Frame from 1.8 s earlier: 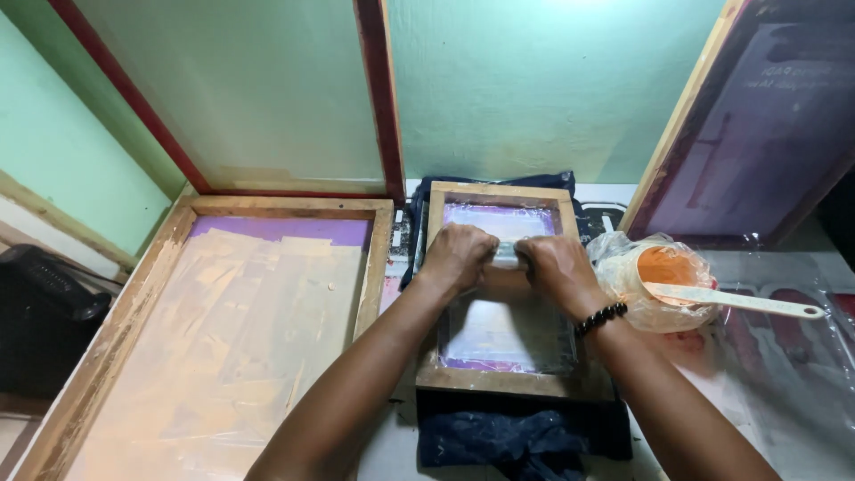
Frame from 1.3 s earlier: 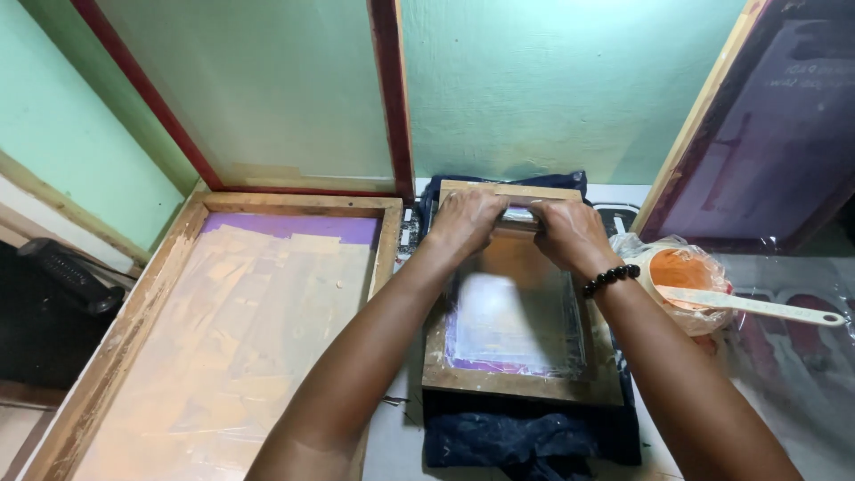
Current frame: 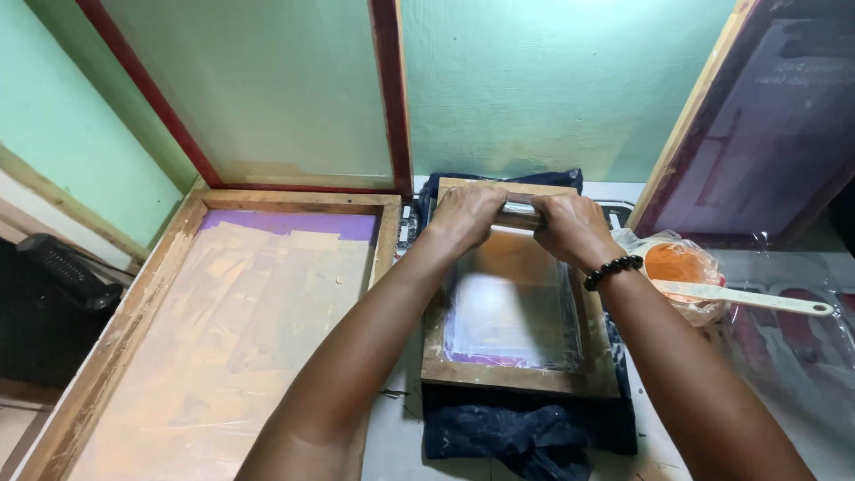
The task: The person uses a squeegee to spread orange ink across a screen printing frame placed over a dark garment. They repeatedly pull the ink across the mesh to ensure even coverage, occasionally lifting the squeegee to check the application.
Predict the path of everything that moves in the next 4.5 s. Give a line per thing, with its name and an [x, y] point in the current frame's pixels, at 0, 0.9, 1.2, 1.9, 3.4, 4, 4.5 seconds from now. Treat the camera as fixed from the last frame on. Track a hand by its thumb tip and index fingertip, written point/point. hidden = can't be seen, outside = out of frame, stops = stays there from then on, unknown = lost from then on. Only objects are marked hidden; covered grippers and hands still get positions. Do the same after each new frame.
ink-stained squeegee: [520, 215] [519, 229] [515, 285] [524, 278] [519, 284] [514, 269] [512, 215]
left hand: [487, 218]/[497, 206] [487, 241]/[499, 225] [482, 307]/[490, 290] [482, 289]/[490, 278] [476, 296]/[489, 281] [480, 277]/[493, 273] [479, 226]/[489, 212]
right hand: [540, 233]/[540, 220] [541, 249]/[539, 238] [535, 296]/[531, 288] [553, 292]/[547, 283] [537, 295]/[547, 296] [530, 282]/[535, 279] [529, 235]/[534, 219]

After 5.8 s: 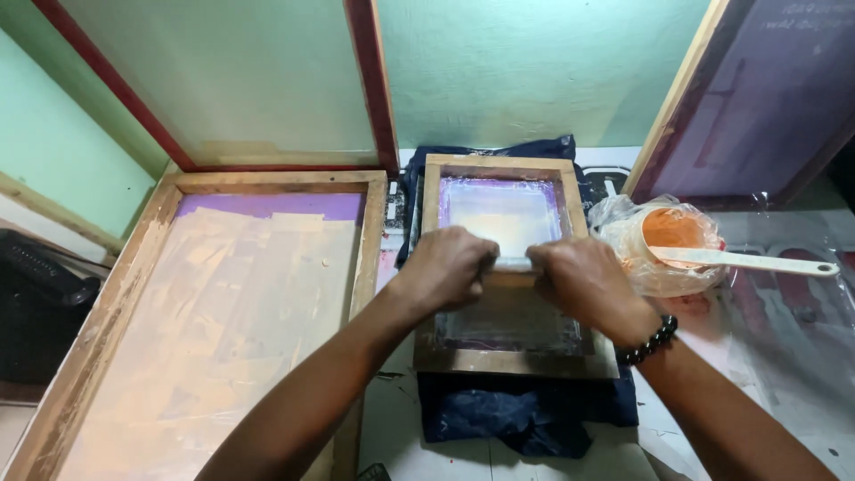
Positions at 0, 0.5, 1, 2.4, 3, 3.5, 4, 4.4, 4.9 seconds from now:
ink-stained squeegee: [513, 266] [505, 211] [520, 235] [517, 272] [510, 277] [504, 202] [516, 282] [527, 284] [520, 337]
left hand: [475, 281]/[481, 269] [466, 229]/[474, 208] [476, 245]/[486, 233] [474, 281]/[478, 272] [473, 293]/[477, 280] [469, 210]/[475, 203] [472, 302]/[477, 279] [486, 280]/[507, 268] [483, 337]/[501, 324]
right hand: [543, 280]/[541, 272] [521, 229]/[528, 215] [541, 249]/[543, 241] [549, 285]/[543, 273] [543, 295]/[535, 280] [532, 214]/[533, 209] [559, 296]/[544, 278] [555, 297]/[546, 278] [554, 361]/[538, 323]

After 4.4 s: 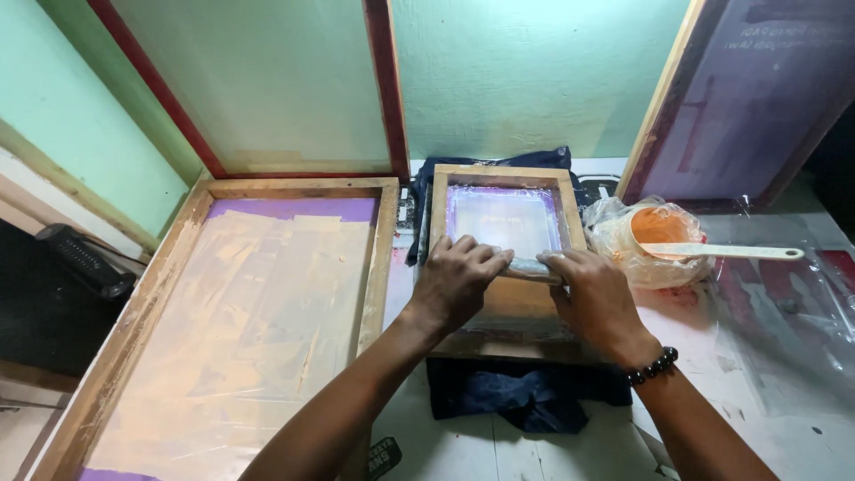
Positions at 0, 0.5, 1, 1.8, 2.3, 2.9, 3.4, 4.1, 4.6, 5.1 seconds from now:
ink-stained squeegee: [525, 267] [519, 313] stops
small wooden screen printing frame: [512, 259] [512, 259] [512, 259] [512, 259] [512, 259] [512, 259] [512, 259] [513, 256] [515, 251] [514, 242]
left hand: [489, 269]/[508, 257] [486, 320]/[502, 308] [458, 375]/[469, 313] [432, 366]/[423, 288] [435, 363]/[409, 305] [435, 362]/[417, 320] [419, 374]/[423, 336] [429, 380]/[409, 388] [419, 384]/[404, 406] [443, 377]/[427, 340]
right hand: [552, 286]/[544, 268] [553, 344]/[537, 308] [576, 387]/[581, 315] [564, 373]/[561, 308] [578, 377]/[609, 325] [583, 375]/[595, 320] [587, 369]/[597, 310] [582, 361]/[594, 338] [583, 347]/[600, 328] [586, 326]/[597, 299]

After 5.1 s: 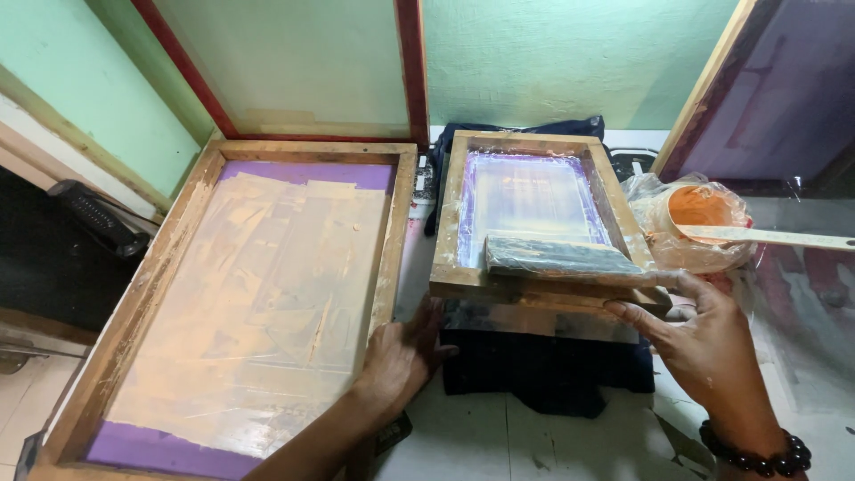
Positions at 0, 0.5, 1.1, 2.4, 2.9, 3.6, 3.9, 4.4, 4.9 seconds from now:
ink-stained squeegee: [561, 258] [561, 258] [561, 258] [561, 258] [561, 258] [533, 286] [528, 251] [521, 175] [516, 175]
small wooden screen printing frame: [537, 214] [538, 201] [547, 183] [544, 200] [532, 226] [530, 223] [531, 226] stops
left hand: [454, 349]/[439, 312] [452, 349]/[442, 306] [451, 348]/[437, 301] [458, 348]/[450, 291] [441, 356]/[428, 341] [465, 282]/[463, 239] [485, 242]/[482, 211] [463, 208]/[472, 190] [461, 206]/[469, 192]
right hand: [612, 306]/[625, 279] [625, 276]/[640, 261] [643, 234]/[662, 224] [632, 272]/[646, 256] [599, 337]/[621, 308] [555, 335]/[546, 281] [560, 312]/[551, 280] [569, 239]/[571, 216] [541, 215]/[534, 207]

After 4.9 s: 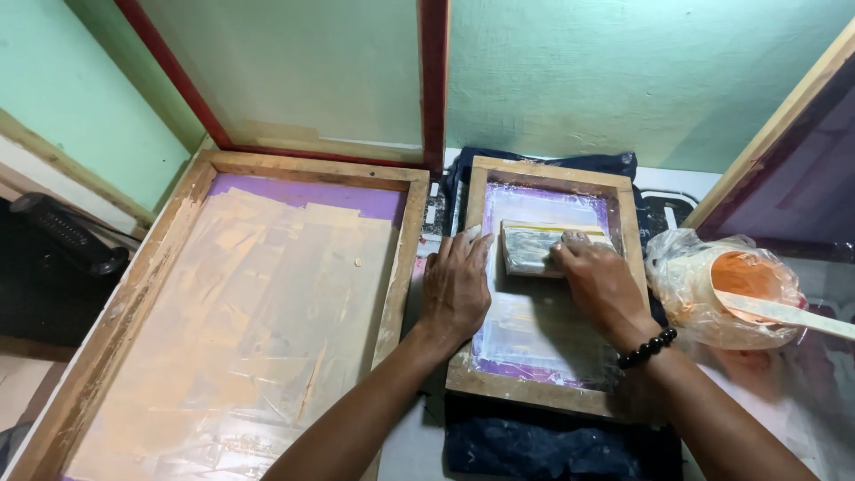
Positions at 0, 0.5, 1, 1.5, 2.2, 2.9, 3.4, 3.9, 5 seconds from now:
ink-stained squeegee: [556, 251] [564, 217] [558, 314] [552, 274] [558, 277] [561, 276] [574, 228] [544, 248] [568, 241]
right hand: [565, 266]/[557, 254] [557, 238]/[565, 205] [560, 310]/[562, 293] [556, 273]/[559, 268] [558, 261]/[565, 262] [552, 274]/[552, 266] [577, 230]/[579, 216] [542, 250]/[558, 236] [583, 246]/[590, 222]

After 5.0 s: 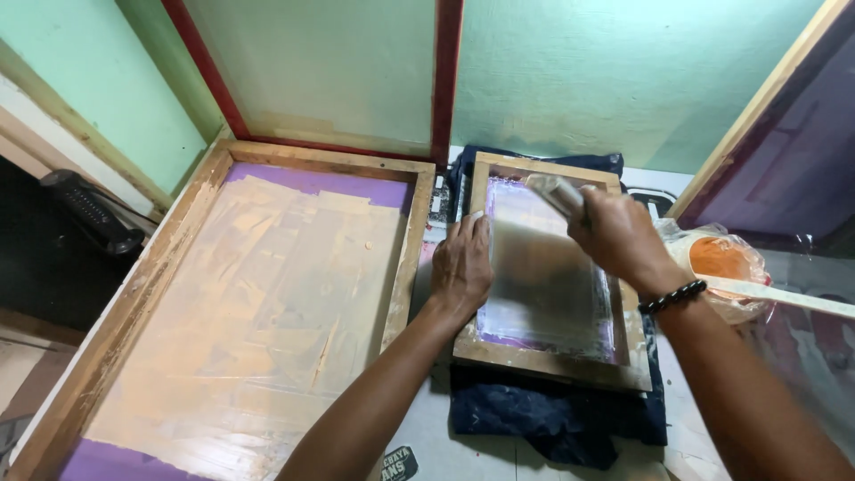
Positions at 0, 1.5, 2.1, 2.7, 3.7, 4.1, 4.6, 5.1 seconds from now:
ink-stained squeegee: [569, 202] [537, 221] [564, 213] [549, 244] [543, 300] [552, 213] [549, 242] [541, 210]
right hand: [576, 232]/[582, 211] [534, 239]/[545, 223] [569, 239]/[579, 217] [560, 265]/[558, 251] [535, 312]/[533, 295] [557, 239]/[562, 217] [555, 264]/[556, 260] [531, 221]/[544, 211]

